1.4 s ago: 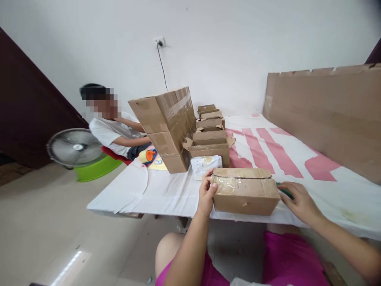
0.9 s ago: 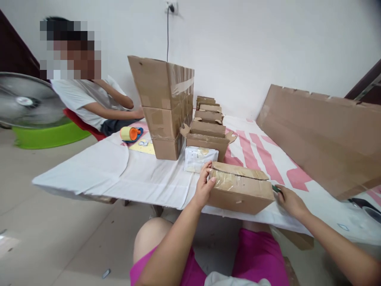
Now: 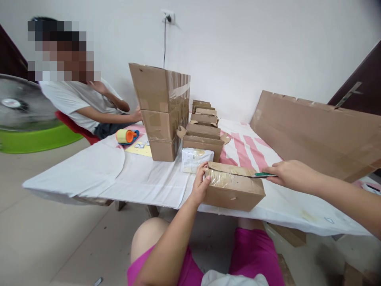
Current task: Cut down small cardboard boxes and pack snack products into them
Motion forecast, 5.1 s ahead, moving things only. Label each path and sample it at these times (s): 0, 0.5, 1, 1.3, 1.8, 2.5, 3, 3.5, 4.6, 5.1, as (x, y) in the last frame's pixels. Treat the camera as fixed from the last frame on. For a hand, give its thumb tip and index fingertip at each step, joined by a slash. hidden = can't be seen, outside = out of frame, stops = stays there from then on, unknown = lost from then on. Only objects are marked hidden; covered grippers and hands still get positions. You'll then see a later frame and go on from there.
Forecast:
green utility knife: (264, 175) (276, 178) (246, 172) (253, 175) (274, 168) (274, 208) stops
left hand: (209, 176)/(211, 171) (210, 176)/(213, 172) (211, 176)/(212, 177) (210, 176)/(212, 176) (210, 178)/(213, 177) (193, 167)/(198, 166) (198, 171)/(201, 171) (204, 191)/(204, 183) (206, 189)/(200, 185) (146, 149)/(145, 151)
right hand: (266, 177)/(265, 177) (276, 180)/(270, 177) (249, 174)/(244, 172) (256, 177)/(254, 177) (273, 174)/(270, 172) (267, 196)/(260, 181) (259, 204)/(257, 197) stops

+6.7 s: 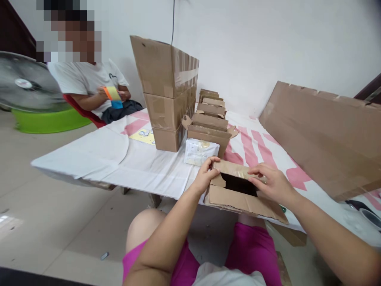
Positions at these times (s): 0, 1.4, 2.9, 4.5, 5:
right hand: (250, 177)/(249, 176) (243, 173)/(244, 177) (242, 172)/(241, 175) (245, 178)/(242, 183) (270, 177)/(273, 181)

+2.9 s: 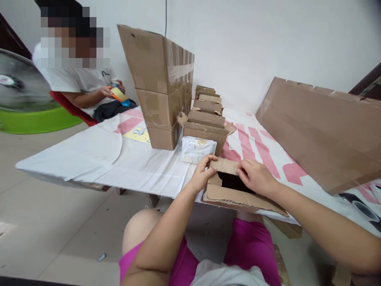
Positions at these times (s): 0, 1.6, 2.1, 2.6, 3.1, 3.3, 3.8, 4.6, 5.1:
left hand: (217, 169)/(217, 160) (216, 168)/(217, 161) (216, 169)/(216, 160) (218, 168)/(217, 160) (203, 171)/(207, 155) (221, 203)/(226, 180) (218, 171)/(219, 164) (217, 171)/(219, 161) (224, 188)/(223, 182)
right hand: (239, 169)/(239, 173) (243, 175)/(240, 180) (267, 174)/(270, 178) (303, 206)/(307, 207) (308, 206)/(311, 208) (310, 213)/(306, 211) (308, 206)/(305, 207) (284, 191)/(282, 193) (293, 216)/(267, 200)

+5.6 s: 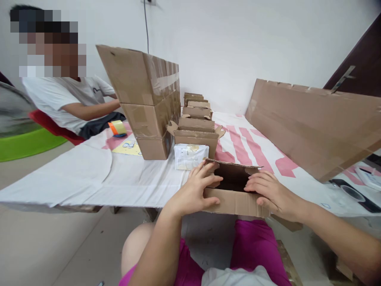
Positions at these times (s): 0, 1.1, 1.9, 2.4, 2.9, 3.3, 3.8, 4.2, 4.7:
small cardboard box: (235, 189) (236, 187) (233, 182) (233, 182) (233, 184) (200, 167) (194, 168) stops
green and white snack pack: hidden hidden (222, 188) (229, 188) (225, 184) (252, 151) (276, 169) (273, 153) (261, 139)
left hand: (218, 202)/(223, 181) (218, 203)/(214, 160) (214, 204)/(209, 158) (216, 199)/(207, 156) (211, 201)/(204, 154) (183, 180)/(167, 148) (183, 174)/(181, 157) (267, 162)/(249, 143) (260, 149)/(253, 133)
right hand: (257, 203)/(245, 193) (250, 176)/(249, 166) (226, 188)/(225, 189) (236, 198)/(226, 195) (226, 191)/(218, 182) (259, 159)/(257, 144) (283, 171)/(280, 167) (285, 152)/(279, 147) (270, 143)/(266, 134)

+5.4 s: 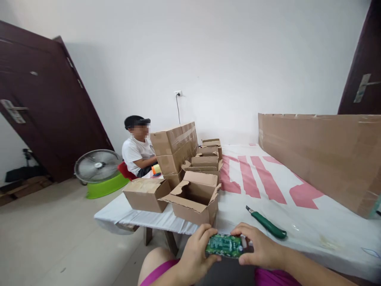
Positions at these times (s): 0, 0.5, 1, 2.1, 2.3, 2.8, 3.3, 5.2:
small cardboard box: (194, 199) (194, 199) (198, 183) (201, 170) stops
green and white snack pack: (226, 245) (198, 215) (199, 204) (201, 185) stops
small taped cardboard box: (147, 194) (147, 194) (147, 194) (147, 194) (147, 194) (147, 194) (154, 197) (236, 214)
left hand: (220, 257)/(218, 232) (192, 222)/(192, 210) (193, 211)/(194, 199) (197, 189)/(191, 182) (198, 190)/(191, 183) (186, 204)/(186, 195) (169, 195)/(168, 187) (208, 219)/(204, 201)
right hand: (240, 263)/(230, 236) (239, 225)/(237, 228) stops

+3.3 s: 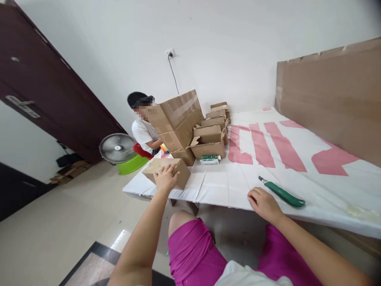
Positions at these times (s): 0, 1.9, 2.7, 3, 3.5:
green utility knife: (282, 193) hidden (240, 168) (250, 172) (261, 173)
small taped cardboard box: (167, 173) (241, 185) (242, 186) (245, 187) (249, 188)
left hand: (178, 172)/(176, 164) (217, 193)/(213, 175) (219, 195)/(214, 174) (225, 200)/(216, 173) (228, 204)/(217, 173)

